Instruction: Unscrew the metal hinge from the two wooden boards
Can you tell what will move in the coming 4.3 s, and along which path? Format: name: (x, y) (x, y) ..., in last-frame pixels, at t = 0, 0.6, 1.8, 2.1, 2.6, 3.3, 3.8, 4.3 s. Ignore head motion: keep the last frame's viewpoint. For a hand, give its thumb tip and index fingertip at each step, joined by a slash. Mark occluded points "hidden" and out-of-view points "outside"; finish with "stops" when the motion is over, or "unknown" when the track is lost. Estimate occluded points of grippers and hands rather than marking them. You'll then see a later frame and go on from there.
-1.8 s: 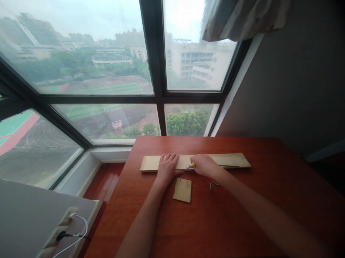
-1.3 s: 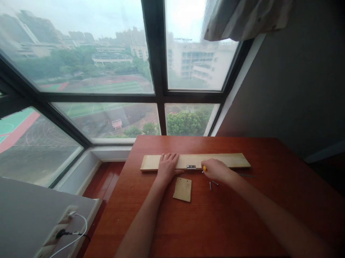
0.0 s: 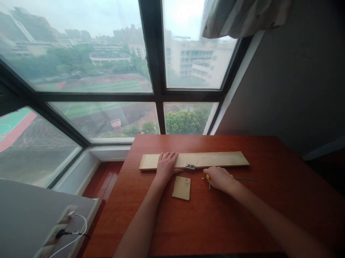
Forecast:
yellow and black screwdriver: (230, 176) (220, 158) (196, 152) (193, 153) stops
right hand: (210, 177)/(207, 178) (212, 154)/(211, 152) (194, 144)/(198, 143) (189, 146)/(194, 144) (182, 145)/(194, 142) (189, 144)/(187, 142) (191, 144)/(188, 141) (192, 145)/(188, 140)

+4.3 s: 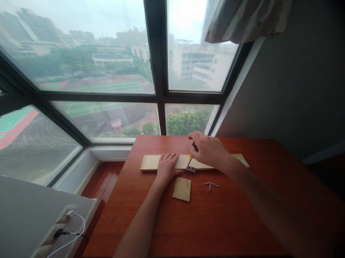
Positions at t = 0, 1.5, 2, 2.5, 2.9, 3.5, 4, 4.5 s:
left hand: (183, 172)/(180, 156) (184, 172)/(180, 156) (184, 171)/(180, 156) (184, 170)/(180, 156) (185, 170)/(180, 156) (184, 169)/(181, 157) (184, 170)/(181, 157) (186, 170)/(191, 163)
right hand: (193, 146)/(190, 141) (187, 148)/(188, 145) (186, 148)/(187, 143) (186, 147)/(188, 144) (187, 149)/(187, 144) (189, 144)/(188, 143) (192, 147)/(188, 143) (188, 148)/(186, 142)

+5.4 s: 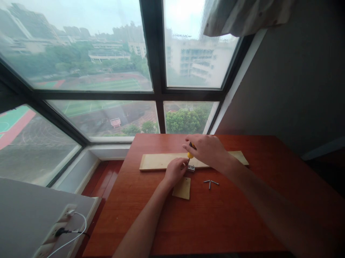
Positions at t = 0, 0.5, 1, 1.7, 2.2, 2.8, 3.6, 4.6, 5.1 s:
yellow and black screwdriver: (191, 153) (191, 153) (190, 153) (190, 153) (190, 154) (196, 152) (226, 170) (230, 181) (230, 178)
metal hinge: (191, 168) (191, 168) (191, 168) (191, 169) (191, 169) (191, 168) (188, 167) (186, 164) (183, 164)
left hand: (185, 167)/(189, 165) (186, 167)/(189, 165) (185, 166)/(190, 165) (186, 167)/(189, 165) (186, 167)/(189, 165) (187, 166)/(190, 161) (185, 163)/(189, 160) (182, 162)/(185, 159) (196, 172)/(198, 174)
right hand: (187, 145)/(187, 141) (189, 145)/(186, 141) (190, 147)/(184, 141) (192, 151)/(181, 141) (192, 153)/(181, 142) (201, 146)/(196, 142) (236, 163)/(235, 162) (241, 174)/(240, 173) (239, 181)/(231, 176)

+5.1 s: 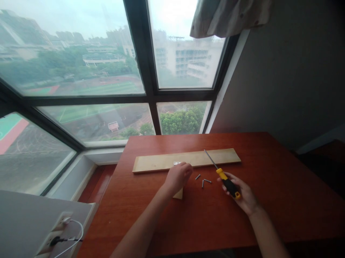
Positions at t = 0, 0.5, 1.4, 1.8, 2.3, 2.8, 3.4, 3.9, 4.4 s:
yellow and black screwdriver: (223, 176) (216, 177) (216, 177) (215, 177) stops
long wooden board: (187, 160) (187, 160) (187, 160) (187, 160) (187, 160) (187, 160) (187, 160) (179, 158) (151, 159)
metal hinge: (177, 164) (177, 164) (179, 165) (185, 168) (189, 173) stops
left hand: (189, 172)/(191, 174) (198, 180)/(198, 182) (178, 170)/(181, 168) (183, 174)/(186, 172) (188, 177)/(189, 178) (183, 183)/(184, 184) (183, 172)/(185, 165) (188, 162)/(185, 152) (165, 160)/(162, 153)
right hand: (231, 178)/(223, 174) (219, 179)/(216, 174) (219, 180)/(216, 175) (218, 180)/(216, 176) stops

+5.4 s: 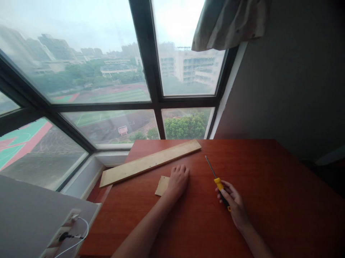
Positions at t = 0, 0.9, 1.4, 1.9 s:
yellow and black screwdriver: (219, 184) (212, 186) (198, 175) (180, 168)
small square wooden board: (163, 186) (134, 187) stops
left hand: (186, 175)/(187, 175) (161, 174)/(161, 175) (179, 183)/(181, 184) (183, 193)/(183, 196)
right hand: (222, 189)/(221, 183) (214, 190)/(214, 184) (202, 179)/(199, 173) (185, 176)/(182, 167)

